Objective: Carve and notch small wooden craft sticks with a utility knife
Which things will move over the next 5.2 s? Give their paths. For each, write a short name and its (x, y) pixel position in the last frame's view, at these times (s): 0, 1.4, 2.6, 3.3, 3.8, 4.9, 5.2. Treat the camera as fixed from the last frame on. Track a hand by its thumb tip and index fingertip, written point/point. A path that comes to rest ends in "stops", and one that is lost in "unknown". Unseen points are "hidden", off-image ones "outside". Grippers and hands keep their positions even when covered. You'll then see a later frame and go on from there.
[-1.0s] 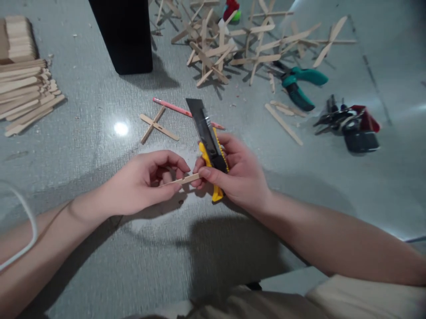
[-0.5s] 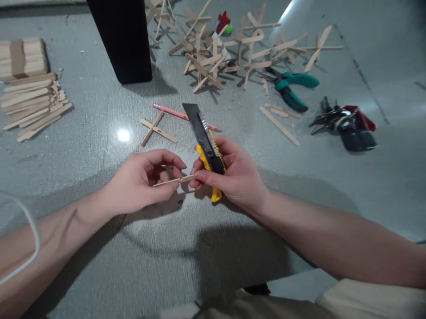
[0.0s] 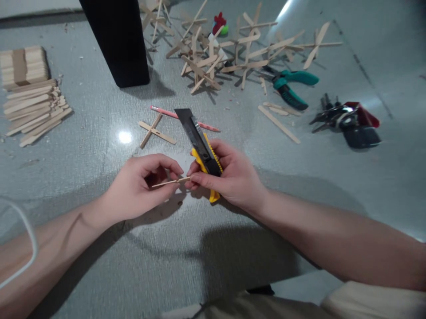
yellow and black utility knife: (204, 153) (207, 153) (204, 163) (211, 152) (225, 140) (263, 106) (232, 131)
notched wooden craft stick: (178, 181) (182, 179) (176, 175) (178, 172) (188, 159) (216, 125) (195, 158)
left hand: (179, 185)/(180, 178) (180, 182)/(176, 183) (173, 179)/(179, 175) (175, 181)/(183, 175) (174, 180)/(180, 160) (158, 162)/(166, 146) (161, 168)/(169, 145)
right hand: (189, 178)/(197, 158) (188, 181)/(197, 160) (183, 185)/(193, 169) (187, 177)/(199, 161) (198, 162)/(211, 144) (225, 130)/(246, 118) (205, 155)/(216, 140)

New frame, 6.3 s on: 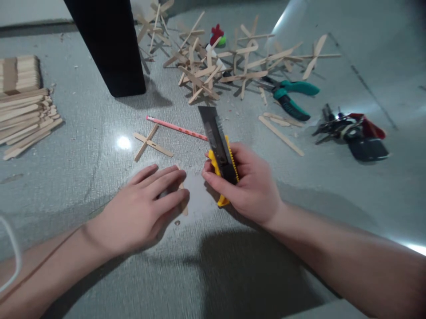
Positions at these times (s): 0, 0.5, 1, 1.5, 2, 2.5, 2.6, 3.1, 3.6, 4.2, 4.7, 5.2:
yellow and black utility knife: (222, 158) (219, 160) (217, 166) (250, 182) (249, 241) (242, 244) (241, 244) (239, 246) (236, 249) (230, 254) (223, 257) (226, 258)
notched wooden craft stick: (183, 193) (178, 200) (178, 207) (179, 208) (175, 198) stops
left hand: (177, 203)/(187, 196) (171, 194)/(176, 198) (175, 197)/(176, 200) (173, 199)/(175, 200) (169, 193)/(174, 195) (167, 192)/(174, 197) (168, 191)/(175, 197) (168, 192)/(176, 198) (168, 191)/(173, 199) stops
right hand: (203, 174)/(208, 162) (203, 175)/(204, 159) (212, 170)/(209, 149) (221, 172)/(222, 143) (208, 219)/(194, 215) (202, 226)/(183, 222) (201, 225)/(181, 224) (200, 227)/(181, 225) (196, 229)/(183, 226) (194, 229)/(176, 228) (181, 225)/(199, 247) (182, 220)/(193, 245)

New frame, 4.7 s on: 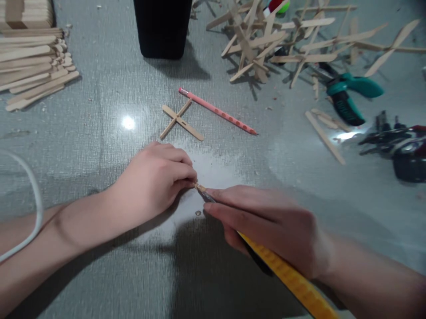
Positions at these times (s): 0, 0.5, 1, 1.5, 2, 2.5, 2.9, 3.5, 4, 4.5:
yellow and black utility knife: (270, 260) (267, 260) (267, 259) (302, 231) (298, 220) (299, 220) (297, 223) (297, 217) (299, 228) (300, 211)
notched wooden craft stick: (198, 186) (198, 187) (198, 186) (198, 191) (195, 193) (194, 195) stops
left hand: (189, 175)/(194, 185) (187, 175)/(192, 185) (189, 174)/(191, 184) (189, 177)/(195, 188) (189, 177)/(202, 188) (195, 182)/(198, 192) (195, 184)/(198, 194) (192, 182)/(198, 197) (194, 185)/(198, 197) (194, 185)/(198, 195)
right hand: (214, 216)/(230, 242) (211, 210)/(219, 237) (211, 209)/(221, 233) (243, 207)/(226, 208) (235, 207)/(226, 203) (229, 208)/(218, 206) (227, 216)/(218, 213) (230, 214)/(219, 212) (237, 223)/(219, 222) (235, 212)/(224, 215)

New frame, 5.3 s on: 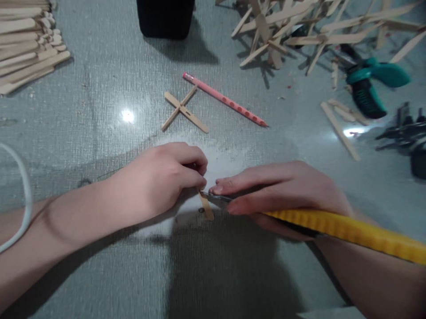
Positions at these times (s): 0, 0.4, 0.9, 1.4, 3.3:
yellow and black utility knife: (316, 224) (316, 216) (320, 219) (318, 215) hidden
left hand: (198, 178)/(198, 192) (199, 178)/(196, 192) (197, 178)/(198, 192) (199, 181)/(197, 193) (203, 193)/(197, 198)
right hand: (238, 213)/(224, 212) (239, 212)/(227, 212) (246, 218)/(229, 215) (241, 211)/(228, 211) unknown

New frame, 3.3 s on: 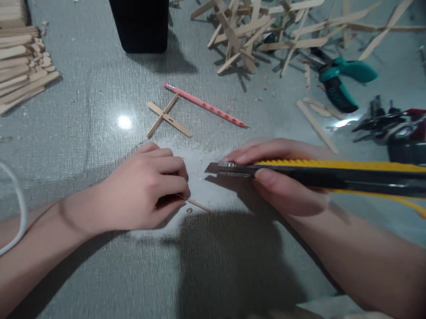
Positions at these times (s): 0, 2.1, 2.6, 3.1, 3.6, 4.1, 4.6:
yellow and black utility knife: hidden hidden (309, 180) (323, 181) (315, 194) (339, 202) (337, 189)
notched wooden craft stick: (187, 199) (190, 200) (245, 180) (224, 174) (207, 181) (206, 185) (192, 185)
left hand: (189, 195)/(185, 200) (184, 198)/(184, 198) (220, 202)/(223, 198) (210, 188)/(214, 181) (217, 188)/(207, 179) (217, 191)/(210, 182) (208, 193)/(192, 175)

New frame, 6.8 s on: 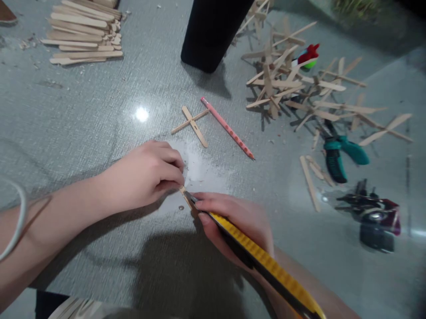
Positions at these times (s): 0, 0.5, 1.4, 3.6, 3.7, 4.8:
yellow and black utility knife: (248, 248) (238, 262) (244, 255) (240, 254) (241, 254) (246, 252)
right hand: (201, 213)/(193, 212) (195, 218)/(189, 220) (200, 212)/(194, 213) (199, 215)/(194, 217) (200, 215)/(194, 217) (199, 213)/(195, 213)

